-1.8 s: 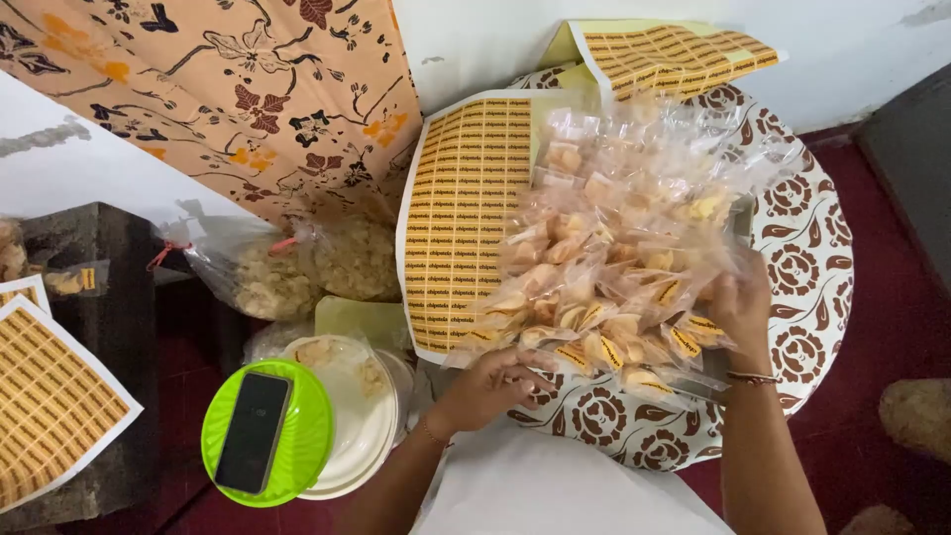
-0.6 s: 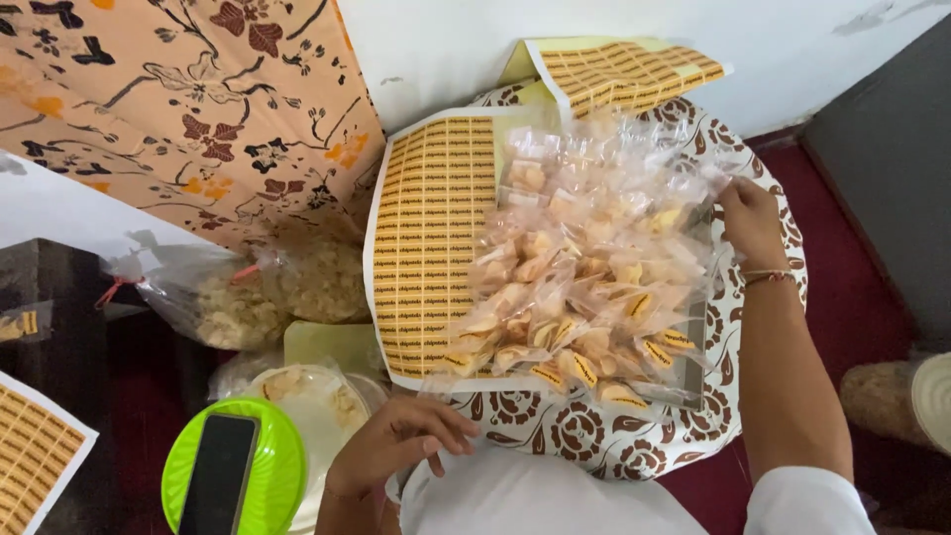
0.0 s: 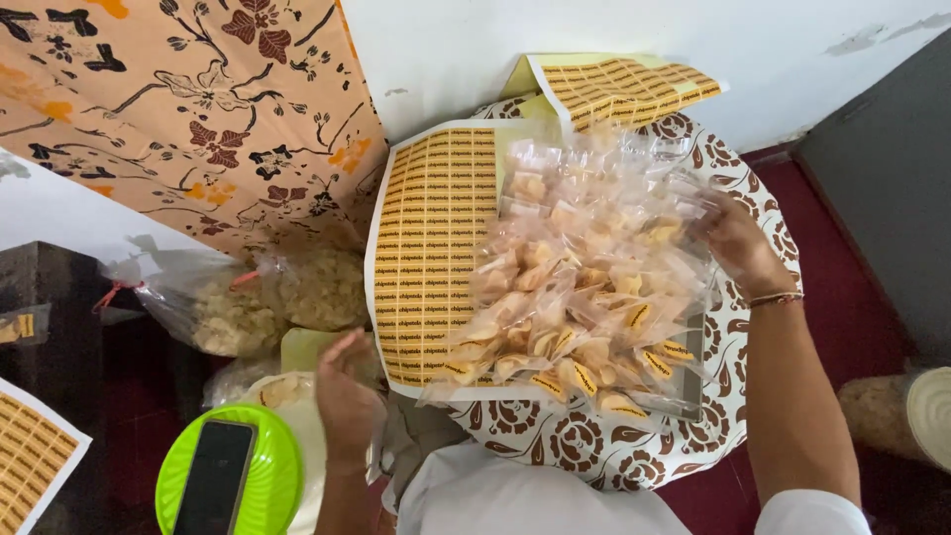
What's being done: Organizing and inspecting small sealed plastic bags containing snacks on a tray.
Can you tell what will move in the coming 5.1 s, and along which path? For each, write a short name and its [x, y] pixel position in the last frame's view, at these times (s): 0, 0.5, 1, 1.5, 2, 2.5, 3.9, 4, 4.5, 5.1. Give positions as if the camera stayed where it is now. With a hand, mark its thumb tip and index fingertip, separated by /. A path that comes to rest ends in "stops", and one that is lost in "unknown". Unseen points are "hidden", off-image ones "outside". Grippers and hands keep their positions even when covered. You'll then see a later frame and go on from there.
pile of small clear snack bags: [585, 275] [585, 278] [588, 281] [590, 280] [593, 277] [594, 275] [587, 278] [587, 279] [575, 274] [565, 272]
left hand: [369, 390]/[358, 339] [480, 423]/[410, 314] [493, 386]/[419, 300] [484, 374]/[434, 287] [499, 370]/[440, 289] [502, 369]/[431, 295] [499, 397]/[448, 316] [497, 398]/[448, 317] [389, 399]/[391, 387] [696, 477]/[712, 472]
right hand: [709, 230]/[689, 194] [738, 195]/[688, 183] [743, 201]/[687, 184] [739, 199]/[688, 182] [760, 194]/[716, 173] [817, 241]/[763, 214] [640, 410]/[682, 336] [648, 416]/[673, 340] [624, 408]/[638, 349] [638, 385]/[629, 343]

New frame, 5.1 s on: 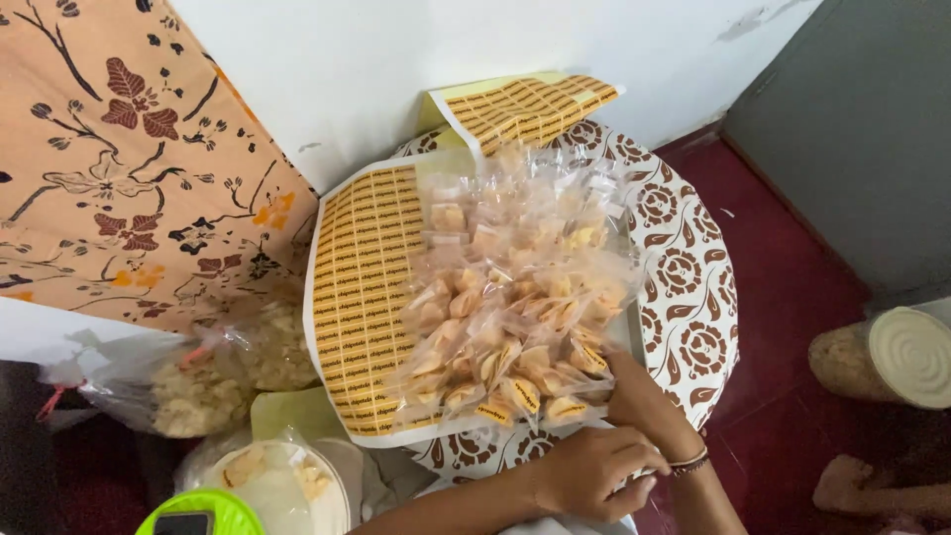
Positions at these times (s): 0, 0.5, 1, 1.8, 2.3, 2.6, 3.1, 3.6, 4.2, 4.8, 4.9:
small clear bag of orange snacks: hidden hidden hidden hidden hidden [606, 291] [606, 261] [608, 238] [609, 219] stops
left hand: [652, 477]/[666, 468] [679, 453]/[690, 386] [683, 425]/[671, 331] [687, 405]/[664, 318] [689, 419]/[680, 330] [691, 418]/[683, 333] [648, 524]/[673, 478] [510, 489]/[520, 482] [509, 485]/[520, 476] stops
right hand: [597, 390]/[581, 350] [657, 392]/[635, 360] [607, 319]/[643, 244] [587, 291]/[602, 211] [574, 278]/[585, 231] [585, 252]/[602, 212] [608, 213]/[617, 223] [619, 189]/[629, 195] [600, 268]/[630, 205] [620, 229]/[641, 201] [620, 221]/[655, 185]

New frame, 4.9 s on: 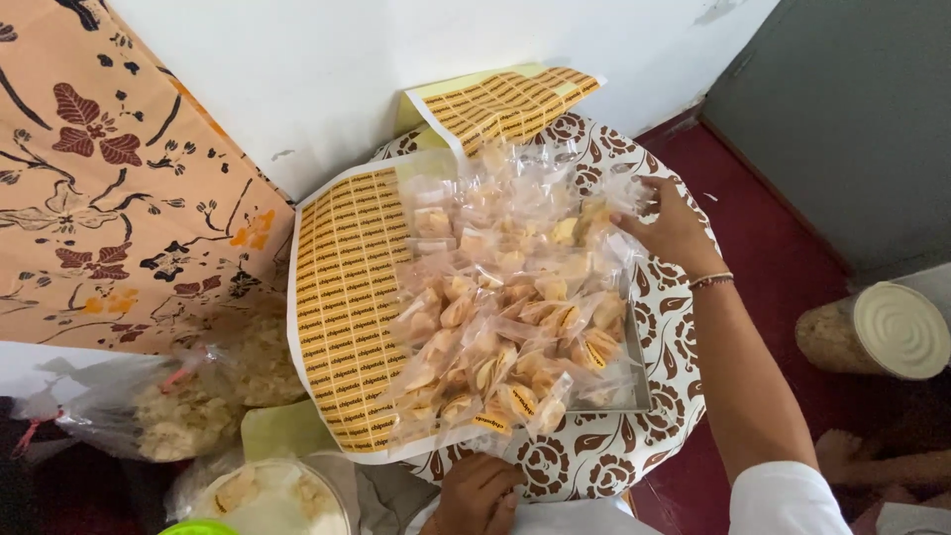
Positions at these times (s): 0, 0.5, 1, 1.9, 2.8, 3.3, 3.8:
small clear bag of orange snacks: [599, 218] [601, 227] [598, 230] [592, 183] [594, 213] [575, 215] [609, 214]
small clear bag of yellow snacks: [562, 232] [562, 232] [562, 232] [595, 234] [588, 258] [589, 270] [589, 270]
right hand: [611, 216]/[644, 177] [600, 207]/[616, 178] [600, 256]/[598, 180] [614, 209]/[601, 138] [618, 190]/[602, 194] [599, 218]/[555, 180] [629, 186]/[619, 185]

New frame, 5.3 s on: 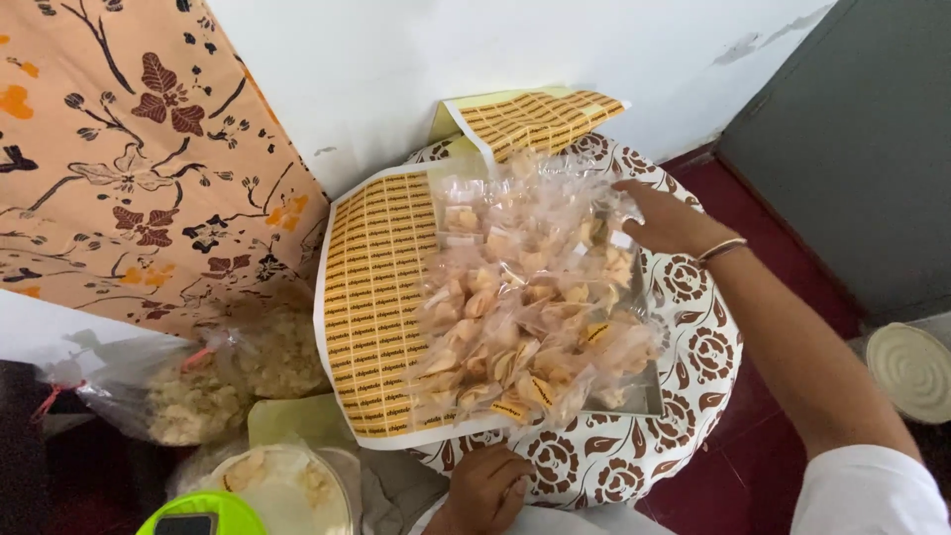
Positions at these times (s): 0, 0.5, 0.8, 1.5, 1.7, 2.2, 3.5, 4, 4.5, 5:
small clear bag of orange snacks: [636, 346] [636, 346] [636, 346] [636, 346] [636, 346] [636, 346] [647, 339] [650, 268] [627, 246] [621, 224]
left hand: [526, 478]/[535, 473] [526, 476]/[535, 472] [527, 476]/[534, 474] [527, 477]/[535, 477] [528, 477]/[536, 474] [528, 468]/[539, 459] [657, 476]/[671, 451] [651, 488]/[668, 459] [708, 441]/[711, 428] [626, 271]/[628, 281]
right hand: [622, 223]/[612, 185] [627, 278]/[595, 189] [627, 258]/[600, 185] [615, 237]/[598, 196] [615, 240]/[595, 196] [669, 301]/[660, 238] [662, 350]/[655, 333] [665, 251]/[665, 237] [635, 232]/[640, 224] [631, 238]/[630, 206]

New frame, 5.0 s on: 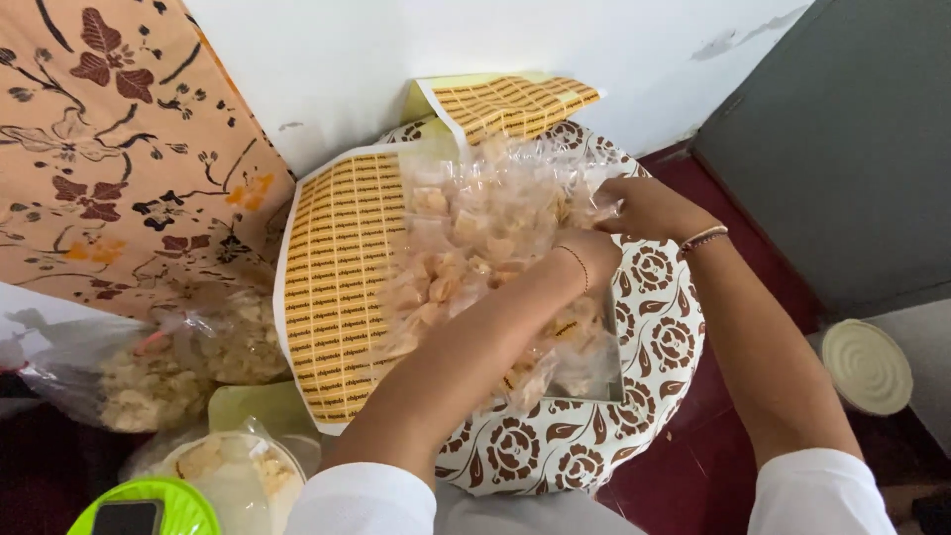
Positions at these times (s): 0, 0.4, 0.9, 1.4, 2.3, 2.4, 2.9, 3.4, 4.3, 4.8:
small clear bag of orange snacks: [588, 214] [598, 222] [597, 225] [598, 224] [611, 195] stops
small clear snack bag with yellow label: [585, 309] [585, 309] [588, 316] [626, 326] [624, 286] [632, 278] [650, 272] [604, 251] [596, 236] [596, 237]
left hand: [594, 262]/[596, 272] [592, 277]/[586, 277] [590, 281]/[590, 278] [586, 275]/[576, 276] [615, 261]/[615, 258] [614, 262]/[618, 254] [589, 260]/[621, 233] [572, 249]/[572, 235] [562, 253]/[559, 243] [573, 245]/[568, 249]
right hand: [598, 229]/[598, 197] [626, 321]/[622, 298] [604, 338]/[601, 292] [642, 357]/[639, 313] [630, 307]/[662, 283] [632, 297]/[647, 294] [645, 290]/[639, 304] [623, 276]/[628, 272] [600, 262]/[612, 252] [586, 268]/[615, 245]

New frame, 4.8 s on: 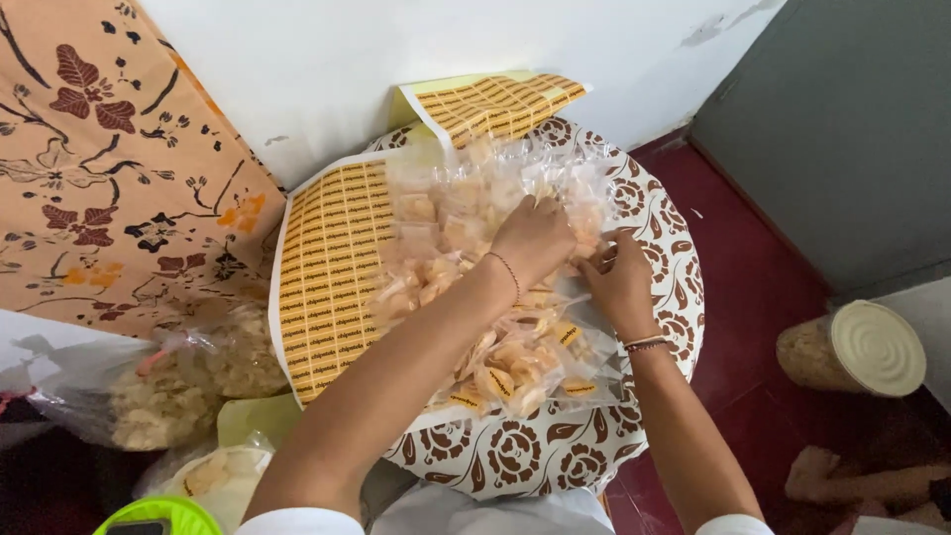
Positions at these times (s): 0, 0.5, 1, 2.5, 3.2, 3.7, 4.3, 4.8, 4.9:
small clear snack bag with yellow label: [578, 388] [578, 388] [578, 388] [585, 382] [592, 340] [587, 310] [571, 282] stops
small clear bag of pale snacks: [528, 398] [528, 398] [528, 398] [513, 453] [541, 391] hidden hidden hidden hidden
left hand: [563, 243]/[559, 246] [602, 252]/[600, 257] [612, 246]/[611, 249] [502, 476]/[505, 464] [558, 402]/[559, 394] [557, 418]/[572, 404] [538, 404]/[572, 401] [551, 417]/[559, 389] [552, 417]/[559, 389]
right hand: [578, 265]/[606, 240] [600, 261]/[596, 247] [575, 283]/[596, 245] [599, 402]/[588, 350] [617, 363]/[609, 331] [600, 325]/[596, 286] [585, 288]/[622, 234] [553, 310]/[605, 254] [556, 309]/[607, 252]

